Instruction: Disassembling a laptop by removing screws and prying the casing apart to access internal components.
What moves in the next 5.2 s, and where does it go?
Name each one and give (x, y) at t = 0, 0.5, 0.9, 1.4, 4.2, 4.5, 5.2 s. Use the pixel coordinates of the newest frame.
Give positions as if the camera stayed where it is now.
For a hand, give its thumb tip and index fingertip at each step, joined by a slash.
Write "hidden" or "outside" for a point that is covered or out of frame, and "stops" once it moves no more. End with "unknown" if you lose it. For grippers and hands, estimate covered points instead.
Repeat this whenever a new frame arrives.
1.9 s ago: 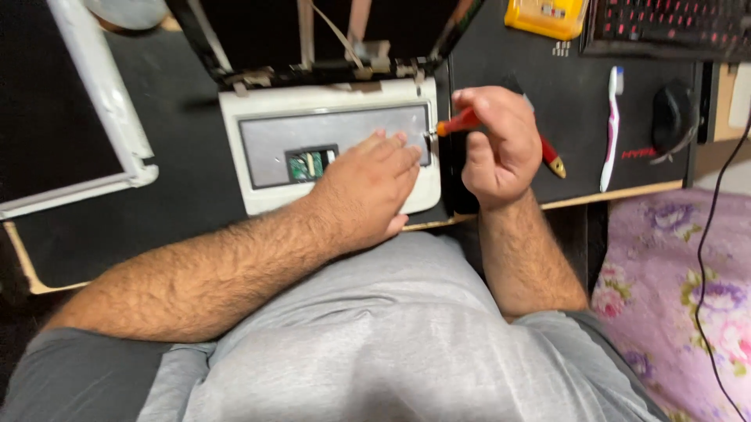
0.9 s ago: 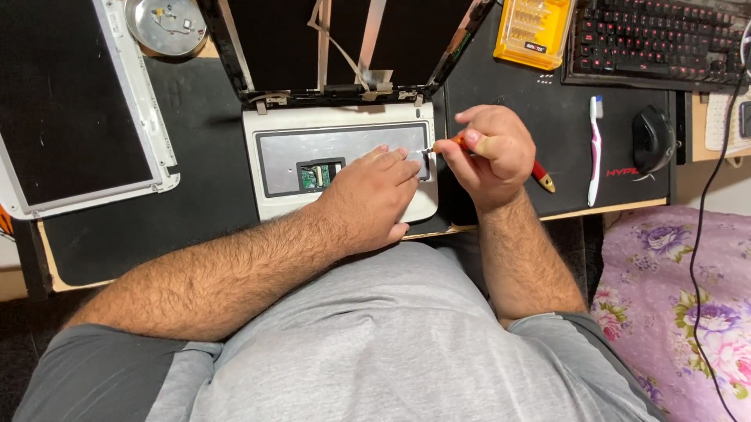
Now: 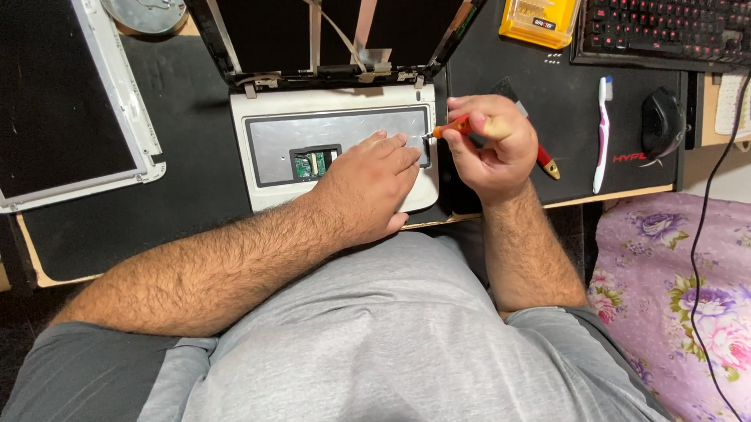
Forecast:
orange-handled screwdriver: (452, 128) (458, 125) (458, 122) (452, 130) (542, 187) stops
partly disassembled white laptop: (332, 100) (332, 100) (332, 100) (332, 100) hidden hidden (309, 141)
laptop display cable: (340, 38) (340, 38) (340, 38) (340, 38) hidden hidden (241, 106)
right hand: (442, 130)/(466, 121) (447, 127)/(474, 114) (446, 120)/(474, 110) (430, 134)/(454, 117) outside outside (385, 374)/(376, 350)

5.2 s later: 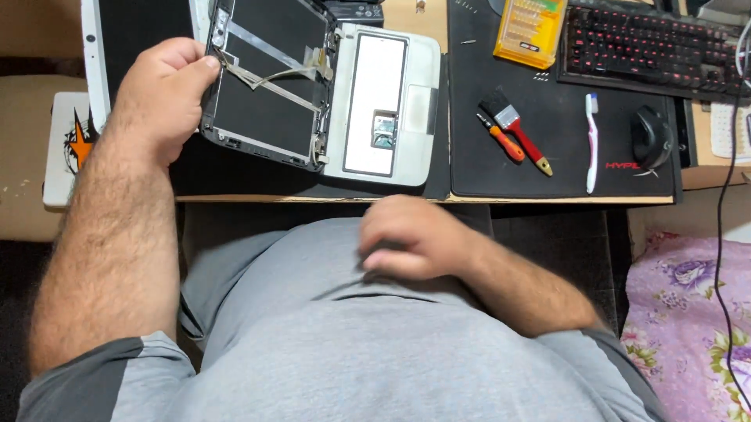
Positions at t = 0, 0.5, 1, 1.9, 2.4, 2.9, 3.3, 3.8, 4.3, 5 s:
partly disassembled white laptop: (331, 103) (336, 107) (381, 116) (365, 72) (358, 77) stops
laptop display cable: (285, 74) (292, 87) (351, 146) (354, 127) (356, 132) (352, 130) (351, 131) (356, 131) stops
left hand: (214, 63)/(222, 80) (231, 85)/(239, 95) (337, 213)/(327, 235) (353, 184)/(364, 207) (352, 202)/(361, 202) (327, 191)/(324, 184) (329, 186)/(326, 186) (337, 186)/(331, 189) (334, 185)/(328, 181) (341, 185)/(319, 188)
right hand: (364, 266)/(361, 258) (445, 190)/(446, 185) (515, 76)/(546, 47) outside outside (464, 5)/outside (463, 14)/outside (459, 9)/outside (452, 5)/outside (460, 7)/outside

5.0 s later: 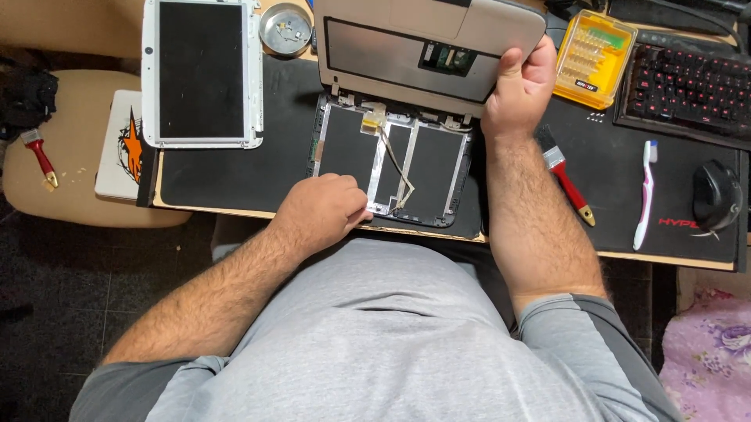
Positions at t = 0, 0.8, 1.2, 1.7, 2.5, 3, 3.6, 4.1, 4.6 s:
partly disassembled white laptop: (399, 107) (399, 92) (390, 82) (388, 83) (389, 104) stops
LCD screen panel: (202, 70) (202, 70) (202, 70) (202, 70) (202, 70) (202, 70) (206, 60) (184, 68) (185, 112)
laptop display cable: (394, 159) (401, 146) (396, 137) (391, 138) (390, 160) stops
left hand: (369, 214)/(347, 215) (386, 202)/(361, 206) (376, 191)/(355, 196) (374, 193)/(359, 196) (288, 131)/(259, 124) (260, 123)/(174, 78) (253, 116)/(171, 62) (172, 73)/(153, 83) (235, 116)/(263, 147)
right hand: (514, 53)/(513, 35) (507, 33)/(497, 21) (493, 17)/(482, 19) (494, 26)/(481, 12) (502, 44)/(479, 26) (495, 46)/(485, 27) (487, 48)/(484, 31) stops

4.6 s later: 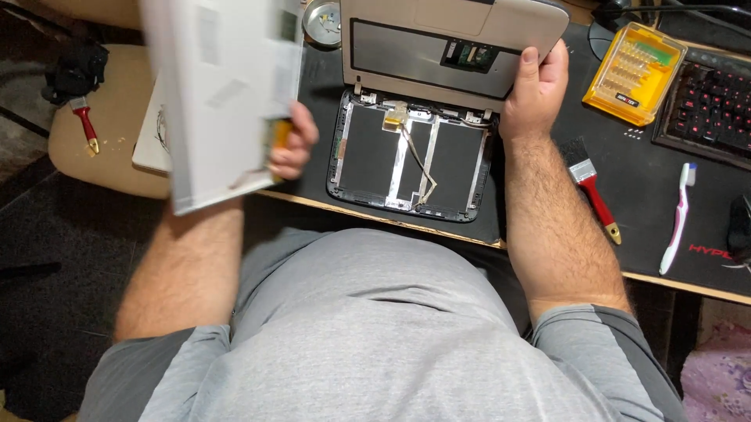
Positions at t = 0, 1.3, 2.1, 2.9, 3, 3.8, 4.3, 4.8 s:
partly disassembled white laptop: (420, 101) (411, 85) stops
LCD screen panel: (229, 88) (492, 157) (492, 116) (512, 114) (509, 113) (519, 123) (526, 117) (496, 139)
laptop display cable: (417, 156) (417, 156) (418, 161) (422, 151) (423, 149) (439, 170) (449, 168) (451, 168)
left hand: (274, 97)/(297, 129) (410, 154)/(425, 166) (395, 111)/(396, 105) (414, 111)/(406, 94) (417, 107)/(410, 93) (443, 136)/(437, 133) (447, 130)/(446, 121) (446, 128)/(443, 126)
right hand: (530, 51)/(530, 32) (530, 187)/(541, 164) (523, 170)/(528, 155) (528, 186)/(540, 164) (526, 186)/(543, 162) (530, 197)/(541, 175) (541, 188)/(553, 170) (492, 214)/(544, 182)

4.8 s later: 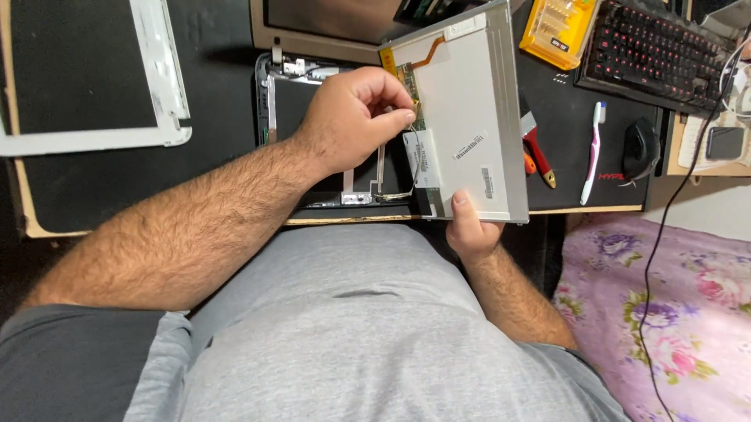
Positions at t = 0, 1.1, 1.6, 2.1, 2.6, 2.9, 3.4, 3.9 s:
LCD screen panel: (460, 117) (481, 114) (483, 112) (485, 115) (484, 112) (487, 111) (488, 115) (497, 118)
laptop display cable: (418, 158) (403, 149) (408, 146) (405, 149) (407, 149) (411, 149) (412, 151) (412, 157)
left hand: (411, 114)/(409, 113) (384, 103)/(386, 112) (394, 98)/(393, 92) (377, 100)/(373, 121) (378, 110)/(365, 122) (381, 109)/(370, 120) (390, 107)/(385, 119) (391, 114)/(391, 121)
right hand: (459, 195)/(506, 155) (457, 196)/(500, 167) (458, 198)/(507, 175) (457, 199)/(513, 178) (449, 197)/(462, 177) (447, 200)/(460, 182) (442, 202)/(439, 203) (447, 209)/(466, 190)

